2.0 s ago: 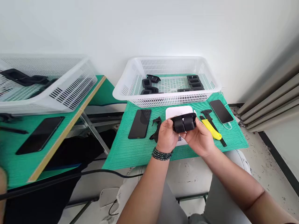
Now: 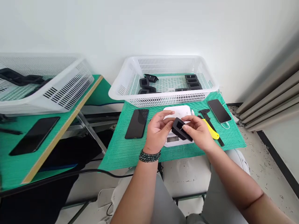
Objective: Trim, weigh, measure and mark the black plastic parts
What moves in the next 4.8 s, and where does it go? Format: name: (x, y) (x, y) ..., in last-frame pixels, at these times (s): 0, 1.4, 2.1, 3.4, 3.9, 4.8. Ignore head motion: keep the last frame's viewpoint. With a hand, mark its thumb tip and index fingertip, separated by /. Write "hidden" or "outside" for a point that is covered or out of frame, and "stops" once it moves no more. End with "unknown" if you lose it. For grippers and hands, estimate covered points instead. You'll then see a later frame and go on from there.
black rectangular plastic part: (181, 129) (186, 125) (181, 116) (180, 118) (167, 118) (179, 116)
left hand: (176, 121)/(174, 115) (182, 137)/(182, 126) (175, 119)/(172, 115) (174, 121)/(173, 119) (171, 118)/(168, 119) (153, 112)/(154, 112)
right hand: (179, 127)/(181, 122) (187, 120)/(187, 118) (182, 124)/(182, 120) (192, 114)/(184, 131) (185, 120)/(187, 129) (205, 111)/(204, 120)

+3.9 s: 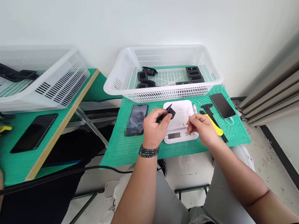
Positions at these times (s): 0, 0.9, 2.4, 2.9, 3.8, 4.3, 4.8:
black rectangular plastic part: (167, 114) (181, 111) (181, 111) (173, 109) (175, 110) (178, 112) (165, 111)
yellow utility knife: (214, 126) (214, 126) (204, 114) (195, 117) (191, 117) (195, 115) (196, 115)
left hand: (172, 113)/(169, 115) (153, 107)/(154, 107) (172, 118)/(178, 115) (168, 107)/(168, 114) (176, 114)/(175, 114) (178, 117)/(177, 116) (163, 111)/(163, 118)
right hand: (187, 115)/(189, 125) (209, 105)/(207, 115) (203, 120)/(199, 110) (198, 124)/(193, 114) (194, 125)/(188, 117) (200, 120)/(195, 112) (199, 121)/(194, 113)

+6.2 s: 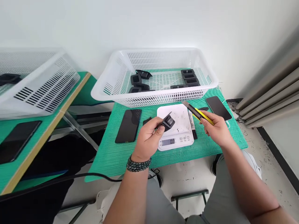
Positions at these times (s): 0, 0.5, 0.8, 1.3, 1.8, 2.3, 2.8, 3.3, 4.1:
black rectangular plastic part: (167, 123) (150, 114) (161, 113) (170, 119) (164, 118) (165, 118) (167, 121) (147, 111) (173, 120)
yellow utility knife: (199, 114) (190, 121) (190, 122) (192, 119) (197, 116) (186, 127) (201, 112) (190, 119) (208, 108)
left hand: (165, 123)/(166, 127) (146, 117)/(147, 111) (169, 123)/(160, 113) (172, 127)/(172, 122) (171, 126)/(165, 124) (166, 122)/(169, 123) (165, 124)/(166, 125) (151, 121)/(147, 112) (169, 128)/(170, 125)
right hand: (200, 120)/(195, 113) (194, 128)/(187, 119) (193, 130)/(187, 120) (195, 127)/(189, 118) (201, 121)/(196, 113) (191, 131)/(185, 122) (202, 118)/(198, 111) (195, 126)/(190, 117) (206, 115)/(203, 108)

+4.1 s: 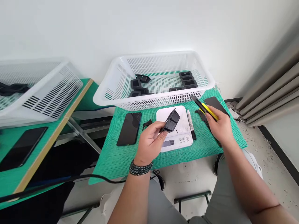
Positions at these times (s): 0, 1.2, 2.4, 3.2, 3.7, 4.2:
black rectangular plastic part: (171, 121) (169, 125) (170, 120) (170, 122) (170, 126) (162, 128)
yellow utility knife: (205, 108) (192, 121) (191, 125) (192, 121) (193, 118) (190, 122)
left hand: (167, 129)/(168, 127) (167, 129)/(165, 126) (173, 129)/(159, 111) (172, 133)/(156, 111) (170, 135)/(160, 117) (163, 129)/(153, 113)
right hand: (204, 116)/(201, 109) (196, 124)/(191, 118) (194, 130)/(188, 123) (196, 125)/(191, 119) (197, 122)/(192, 117) (194, 128)/(189, 121)

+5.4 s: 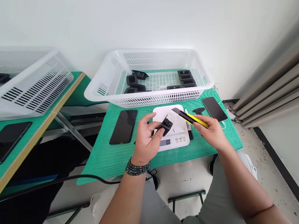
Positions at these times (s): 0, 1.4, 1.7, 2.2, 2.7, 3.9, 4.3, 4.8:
black rectangular plastic part: (165, 126) (173, 124) (170, 127) (162, 126) (166, 130) (172, 126) (157, 125) (166, 130)
yellow utility knife: (191, 118) (202, 113) (199, 114) (184, 128) (187, 122) (196, 116) (191, 119) (193, 118)
left hand: (163, 128)/(156, 115) (166, 131)/(157, 114) (163, 133)/(154, 116) (164, 129)/(154, 113) (165, 135)/(156, 117) (168, 138)/(153, 114) (160, 131)/(139, 109) (165, 135)/(149, 113)
right hand: (193, 124)/(189, 118) (199, 119)/(196, 114) (199, 119)/(196, 114) (188, 130)/(183, 123) (192, 125)/(187, 121) (197, 122)/(192, 117) (194, 126)/(188, 119) (194, 124)/(189, 118)

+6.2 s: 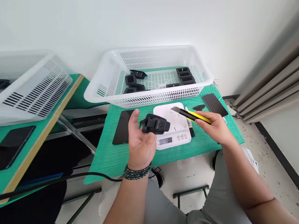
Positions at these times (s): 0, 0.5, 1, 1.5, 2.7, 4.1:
black rectangular plastic part: (156, 124) (165, 128) (155, 126) (159, 123) (162, 127) (171, 127)
yellow utility knife: (192, 116) (185, 125) (191, 117) (186, 123) (189, 119) (190, 121)
left hand: (155, 132)/(139, 111) (164, 134)/(145, 111) (157, 132)/(134, 112) (169, 133)/(143, 111) (165, 132)/(137, 111) (171, 135)/(151, 111)
right hand: (196, 120)/(190, 114) (190, 126)/(184, 121) (194, 121)/(188, 115) (191, 129)/(184, 122) (193, 124)/(187, 117) (193, 127)/(187, 122)

